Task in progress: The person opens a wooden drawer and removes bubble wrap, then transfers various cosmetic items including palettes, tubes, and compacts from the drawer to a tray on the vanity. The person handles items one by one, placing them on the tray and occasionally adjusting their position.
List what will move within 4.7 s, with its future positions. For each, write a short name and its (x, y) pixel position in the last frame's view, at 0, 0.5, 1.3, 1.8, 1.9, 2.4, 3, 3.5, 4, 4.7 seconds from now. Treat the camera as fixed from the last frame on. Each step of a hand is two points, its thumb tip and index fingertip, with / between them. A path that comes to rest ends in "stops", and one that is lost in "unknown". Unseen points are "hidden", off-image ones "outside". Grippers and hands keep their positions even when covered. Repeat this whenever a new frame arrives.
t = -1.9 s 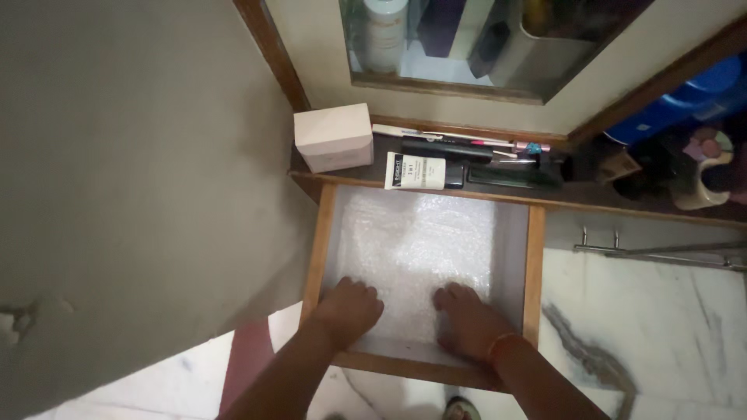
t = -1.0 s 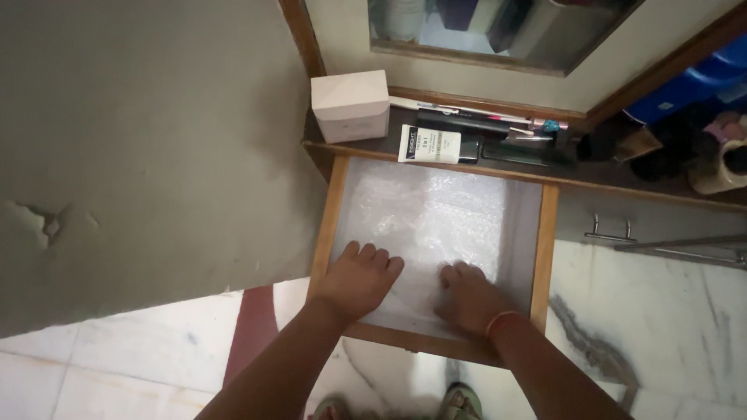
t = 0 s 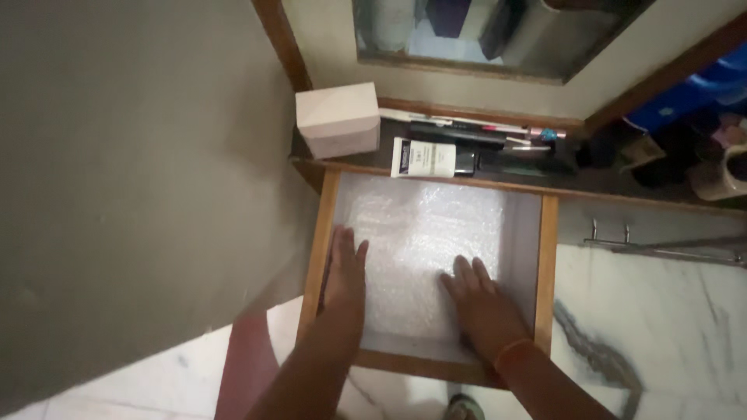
wooden drawer lined with bubble wrap: (430, 275) (430, 275) (430, 275) (430, 275) (430, 275) (430, 275) (430, 275) (430, 251) (441, 201) (436, 193)
bubble wrap liner: (420, 257) (427, 248) (429, 242) (426, 238) (424, 236) (418, 251) (416, 262) (416, 262) hidden hidden
left hand: (325, 318)/(353, 272) (386, 226)/(396, 174) (378, 222)/(384, 167) (372, 191)/(373, 161) (370, 202)/(370, 176) (328, 301)/(371, 243) (338, 288)/(352, 248) (417, 289)/(408, 277) (368, 215)/(380, 168) (358, 222)/(379, 158)
right hand: (484, 309)/(445, 274) (452, 234)/(476, 174) (454, 221)/(483, 177) (459, 217)/(479, 177) (465, 218)/(477, 175) (443, 327)/(426, 313) (425, 345)/(412, 326) (442, 326)/(420, 301) (463, 254)/(456, 215) (416, 236)/(418, 202)

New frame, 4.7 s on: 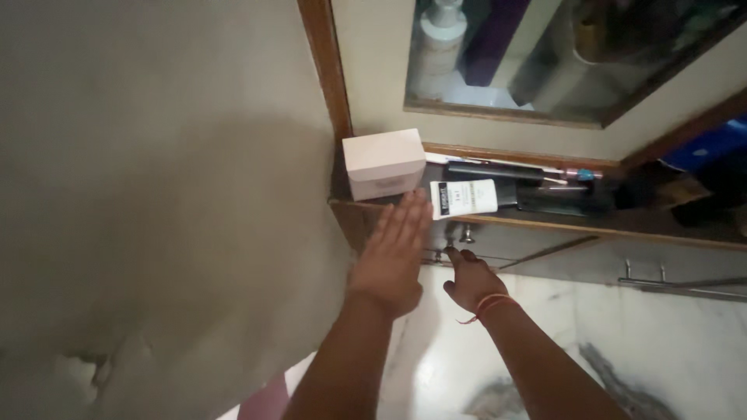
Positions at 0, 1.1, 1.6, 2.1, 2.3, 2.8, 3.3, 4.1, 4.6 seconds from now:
wooden drawer of cosmetics: hidden (456, 288) (443, 281) (459, 280) (449, 292) (449, 316) (461, 335) (460, 328) (459, 321)
left hand: (400, 271)/(422, 204) (437, 255)/(440, 212) (459, 273)/(438, 215) (451, 283)/(439, 213) (435, 286)/(434, 212) (427, 286)/(437, 217) (432, 288)/(440, 218) (419, 277)/(444, 213) (412, 277)/(448, 215)
right hand: (448, 284)/(448, 248) (453, 285)/(451, 277) (443, 281)/(445, 278) (448, 339)/(439, 327) (441, 368)/(439, 364) (444, 408)/(433, 397) (440, 402)/(451, 390) (433, 404)/(450, 386) (437, 401)/(446, 387)

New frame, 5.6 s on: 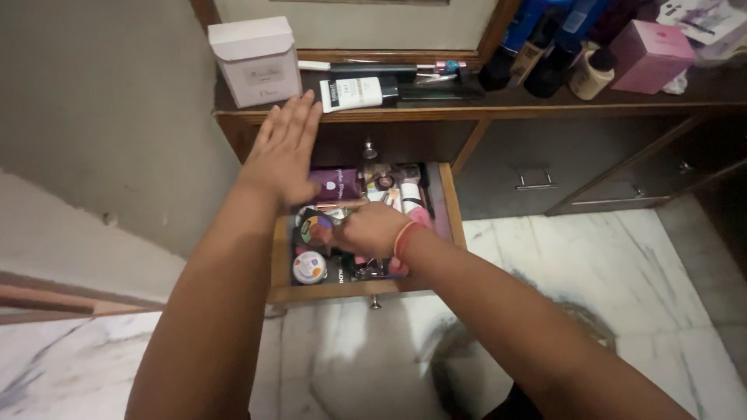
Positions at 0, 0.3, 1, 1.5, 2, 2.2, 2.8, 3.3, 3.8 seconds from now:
multicolour concealer wheel palette: (315, 229) (315, 229) (315, 229) (301, 228) (328, 233) (340, 235) stops
left hand: (316, 186)/(315, 104) (322, 179)/(312, 98) (312, 170)/(308, 94) (304, 169)/(304, 93) (314, 200)/(320, 160) (337, 209)/(349, 181) (540, 203)/(553, 168) outside/(732, 299) outside
right hand: (335, 244)/(323, 235) (360, 234)/(370, 231) (355, 229)/(344, 205) (316, 231)/(297, 217) (356, 220)/(328, 190) (377, 246)/(345, 208) (557, 192)/(563, 184) outside outside

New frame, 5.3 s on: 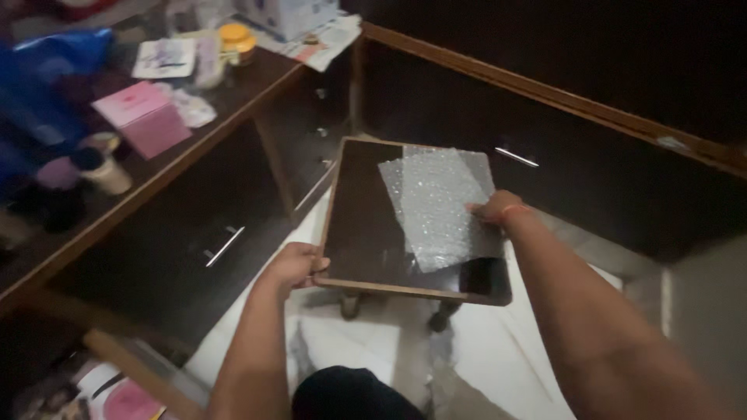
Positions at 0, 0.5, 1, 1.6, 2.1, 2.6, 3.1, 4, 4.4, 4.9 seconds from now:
tray-topped wooden stool: (414, 219) (331, 229) (277, 252) (255, 268) (250, 281) stops
stack of bubble wrap sheets: (441, 207) (359, 213) (307, 242) (281, 273) (273, 293) (246, 279) (252, 263) stops
round pink compact: (126, 402) (126, 402) (126, 402) (126, 402) (126, 402) (126, 402) (126, 402) outside (202, 263) (196, 277)
left hand: (325, 260)/(325, 259) (236, 284)/(241, 281) (157, 275)/(159, 285) (184, 305)/(173, 308) (106, 374)/(119, 369) outside outside outside outside outside
right hand: (468, 205)/(491, 212) (385, 206)/(413, 204) (340, 240)/(359, 246) (308, 273)/(326, 290) (293, 287)/(306, 264) (209, 333)/(220, 271) outside/(77, 419) outside (203, 258)/(216, 252) (181, 263)/(190, 245)

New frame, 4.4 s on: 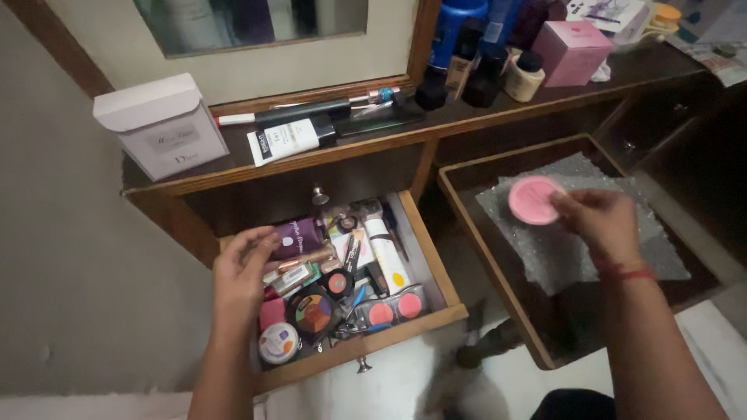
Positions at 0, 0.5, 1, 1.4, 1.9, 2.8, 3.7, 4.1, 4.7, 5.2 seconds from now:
two-pan blush palette: (394, 309) (394, 309) (382, 317) (433, 230) (581, 201) (568, 209) stops
multicolour concealer wheel palette: (313, 313) (313, 313) (313, 313) (313, 313) (313, 313) (311, 314) (631, 177) (605, 195) stops
black three-pan blush palette: (334, 286) (334, 286) (334, 286) (334, 286) (334, 286) (334, 286) (334, 286) (318, 288) (338, 277) (446, 193)
left hand: (268, 241)/(273, 230) (273, 248)/(276, 241) (304, 254)/(305, 247) (303, 246)/(306, 238) (289, 245)/(294, 238) (338, 323)/(313, 269) (347, 242)/(323, 202) (314, 285)/(303, 260) (346, 301)/(345, 265) (379, 253)/(363, 192)
right hand: (554, 195)/(557, 197) (547, 188)/(557, 179) (395, 305)/(377, 280) (450, 238)/(451, 229) (602, 199)/(605, 197) (422, 235)/(415, 210) (649, 176)/(661, 175) (614, 185)/(624, 181) (390, 245)/(394, 235) (491, 192)/(489, 185)

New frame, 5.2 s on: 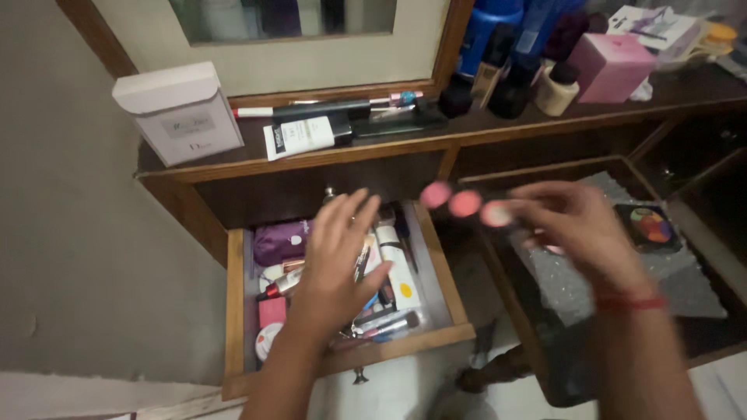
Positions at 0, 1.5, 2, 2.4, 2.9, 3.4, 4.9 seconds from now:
black three-pan blush palette: (466, 204) (508, 225) stops
white tube with yellow dot: (398, 268) (398, 268) (392, 257) (395, 255) (593, 183) (558, 232) (558, 232)
black and beige makeup stick: hidden (357, 256) (339, 219) (339, 209) (362, 202) (423, 227) (696, 275)
left hand: (387, 266)/(375, 200) (345, 287)/(348, 283) (316, 250)/(330, 242) (316, 246)/(330, 236) (335, 237)/(350, 227) (378, 260)/(407, 258) (396, 284)/(382, 261)
right hand: (516, 208)/(514, 200) (424, 258)/(421, 255) (396, 315)/(390, 298) (410, 267)/(412, 263) (640, 200)/(651, 190) (573, 222)/(573, 205) (538, 193)/(545, 192)

